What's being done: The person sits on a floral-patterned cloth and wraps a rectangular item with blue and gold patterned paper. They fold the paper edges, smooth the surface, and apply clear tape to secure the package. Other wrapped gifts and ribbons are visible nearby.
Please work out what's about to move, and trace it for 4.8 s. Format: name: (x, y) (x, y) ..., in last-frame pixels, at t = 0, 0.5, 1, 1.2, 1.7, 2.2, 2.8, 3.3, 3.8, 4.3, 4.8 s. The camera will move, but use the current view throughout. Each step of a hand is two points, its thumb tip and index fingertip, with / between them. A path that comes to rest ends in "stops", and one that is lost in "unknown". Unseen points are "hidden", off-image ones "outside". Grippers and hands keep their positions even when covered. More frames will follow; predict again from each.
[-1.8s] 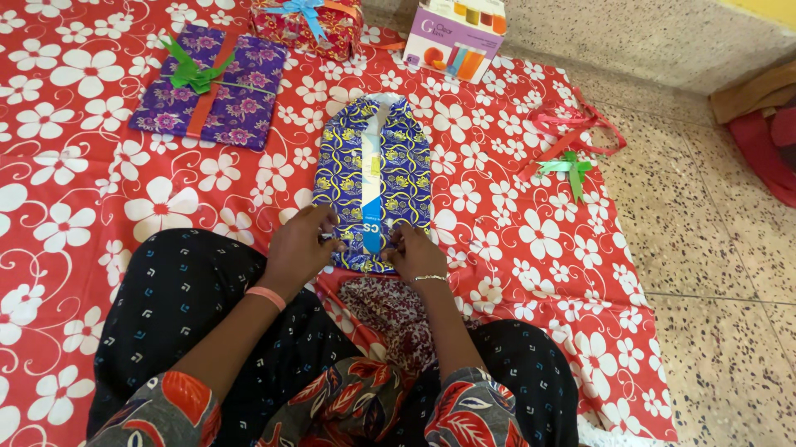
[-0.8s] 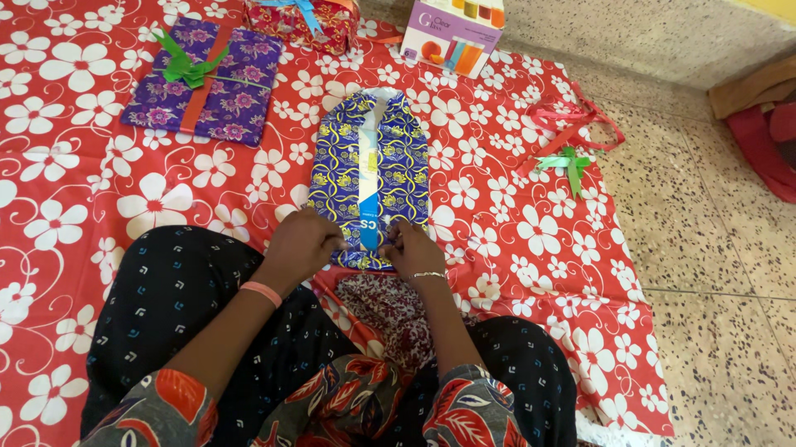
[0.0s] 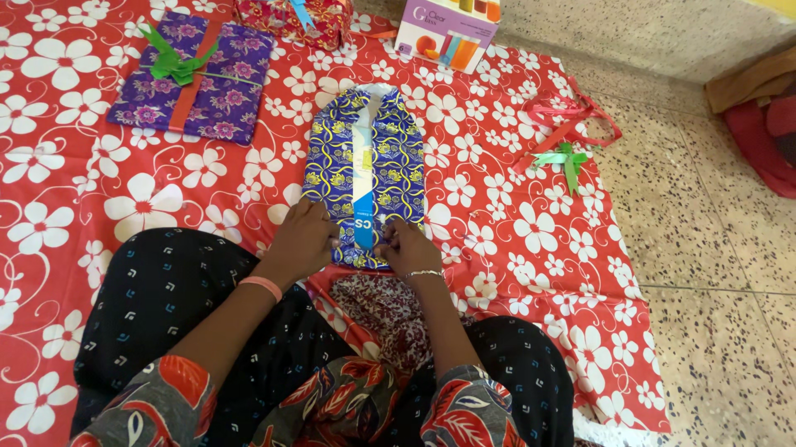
left hand: (335, 244)/(333, 240) (335, 245)/(335, 246) (334, 248)/(338, 247) (331, 249)/(335, 241) (329, 245)/(339, 239) (338, 248)/(343, 241) (335, 240)/(345, 226) (350, 251)/(361, 218) (351, 248)/(370, 214) (335, 252)/(375, 234) (339, 251)/(368, 235)
right hand: (376, 253)/(390, 238) (375, 248)/(388, 244) (376, 252)/(385, 247) (377, 250)/(386, 247) (379, 243)/(384, 237) (377, 245)/(383, 242) (376, 245)/(385, 243) (378, 243)/(381, 228) (375, 247)/(386, 230) (375, 247)/(386, 211) (360, 287)/(356, 260)

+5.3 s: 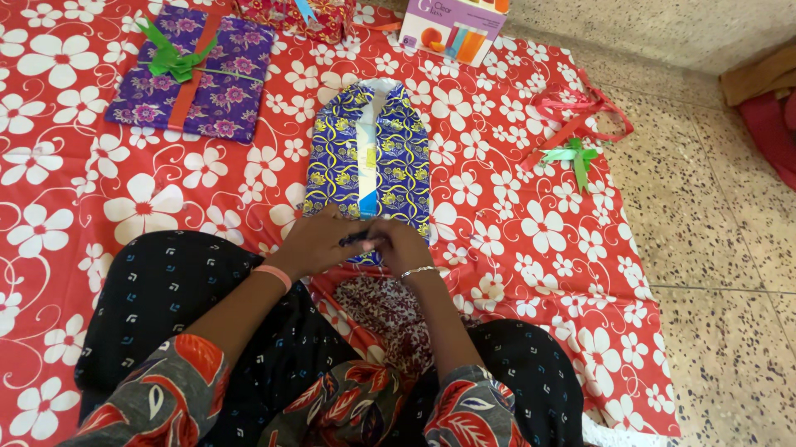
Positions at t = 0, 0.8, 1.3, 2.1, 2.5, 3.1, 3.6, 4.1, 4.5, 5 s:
left hand: (367, 250)/(375, 226) (356, 246)/(367, 186) (360, 249)/(370, 204) (353, 244)/(380, 217) (367, 246)/(382, 217) (371, 240)/(382, 216) (370, 248)/(382, 218) (369, 242)/(380, 218) (374, 241)/(383, 221) (373, 254)/(371, 242)
right hand: (374, 241)/(371, 236) (376, 234)/(386, 211) (373, 248)/(381, 211) (382, 247)/(384, 236) (381, 238)/(386, 237) (384, 245)/(387, 243) (380, 245)/(385, 219) (378, 260)/(383, 241) (379, 249)/(378, 242) (378, 246)/(383, 235)

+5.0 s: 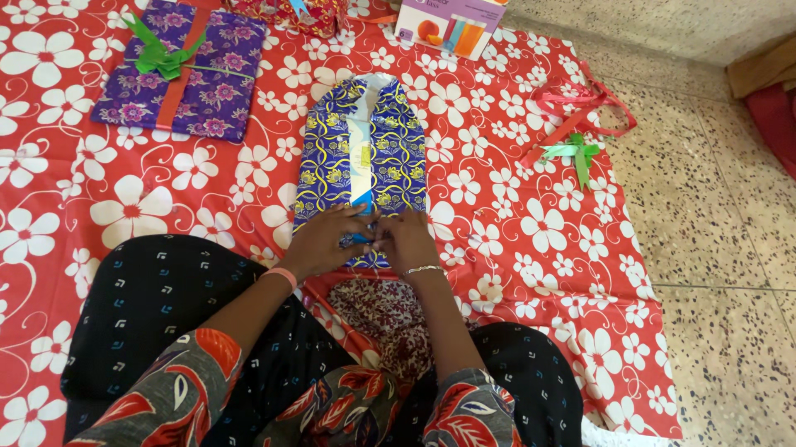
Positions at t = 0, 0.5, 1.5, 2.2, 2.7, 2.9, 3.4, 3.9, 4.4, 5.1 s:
left hand: (371, 254)/(369, 241) (369, 249)/(377, 221) (351, 210)/(362, 186) (364, 212)/(369, 186) (329, 262)/(327, 244) (328, 250)/(329, 238) (323, 244)/(324, 216) (327, 243)/(332, 243) (324, 262)/(326, 246) (331, 252)/(348, 200)
right hand: (377, 245)/(381, 235) (386, 243)/(397, 213) (350, 243)/(385, 209) (344, 242)/(383, 207) (347, 239)/(384, 208) (348, 240)/(384, 208) (346, 242)/(383, 210) (349, 239)/(383, 208) (348, 240)/(381, 208) (359, 235)/(379, 210)

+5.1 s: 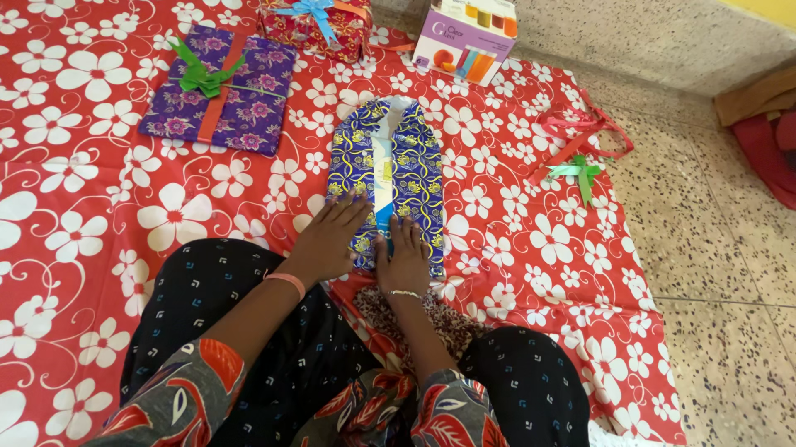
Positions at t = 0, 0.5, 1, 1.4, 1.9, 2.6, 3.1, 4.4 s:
book wrapped in blue and gold paper: (384, 190) (383, 191) (378, 187) (378, 187) (399, 204) (394, 199) (403, 192) (410, 190)
left hand: (352, 253)/(369, 205) (352, 253)/(369, 213) (365, 244)/(373, 204) (384, 249)/(372, 196) (366, 254)/(366, 182) (342, 228)/(357, 187) (352, 220)/(337, 161) (369, 256)/(378, 197)
right hand: (378, 238)/(396, 216) (404, 264)/(417, 222) (393, 258)/(441, 214) (392, 256)/(435, 221) (378, 263)/(426, 266) (383, 231)/(391, 236) (361, 241)/(412, 227) (396, 238)/(413, 225)

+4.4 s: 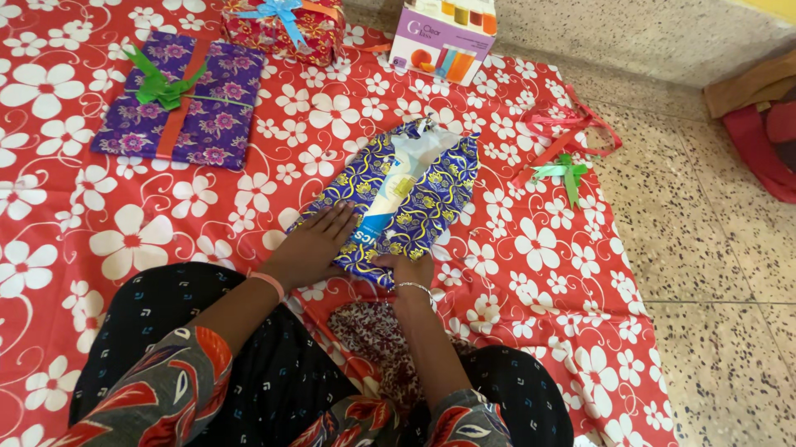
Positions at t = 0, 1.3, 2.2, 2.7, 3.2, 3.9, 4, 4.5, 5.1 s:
left hand: (349, 277)/(356, 214) (330, 210)/(353, 205) (329, 223)/(332, 235) (322, 219)/(319, 223) (327, 218)/(306, 220) (340, 256)/(341, 216) (338, 253)/(341, 217) (336, 230)/(334, 193) (334, 229)/(331, 193)
right hand: (376, 258)/(394, 241) (388, 231)/(381, 227) (402, 260)/(404, 249) (390, 267)/(392, 262) (379, 264)/(399, 293) (383, 286)/(391, 240) (382, 286)/(393, 241) (348, 247)/(374, 212) (350, 252)/(371, 220)

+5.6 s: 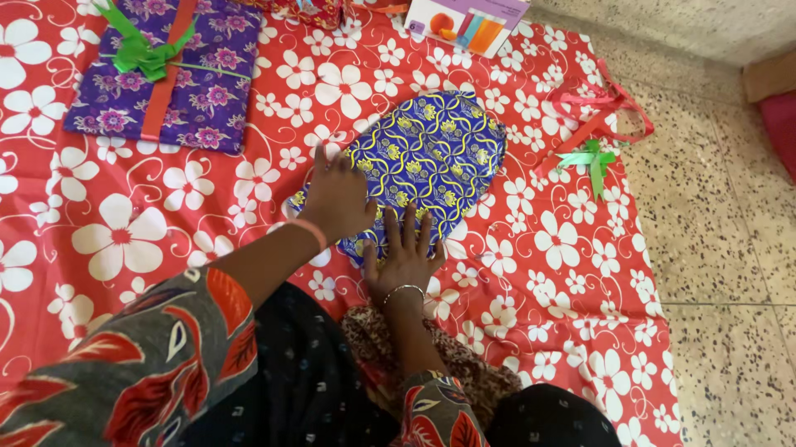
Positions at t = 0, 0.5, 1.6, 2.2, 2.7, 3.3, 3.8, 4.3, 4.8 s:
book wrapped in blue and gold paper: (402, 175) (404, 175) (398, 198) (403, 187) (424, 191) (426, 189) (435, 158) (516, 134) (406, 242)
left hand: (368, 205)/(349, 181) (399, 194)/(394, 149) (396, 149)/(380, 106) (385, 152)/(366, 118) (351, 172)/(297, 156) (354, 170)/(352, 172) (357, 160)/(358, 151) (373, 145)/(382, 131) (325, 128)/(345, 126)
right hand: (370, 244)/(392, 210) (372, 243)/(395, 207) (461, 195)/(500, 205) (459, 194)/(465, 200) (469, 221)/(474, 221) (468, 216)/(473, 215) (480, 204)/(477, 198) (514, 191)/(525, 176) (461, 206)/(462, 175)

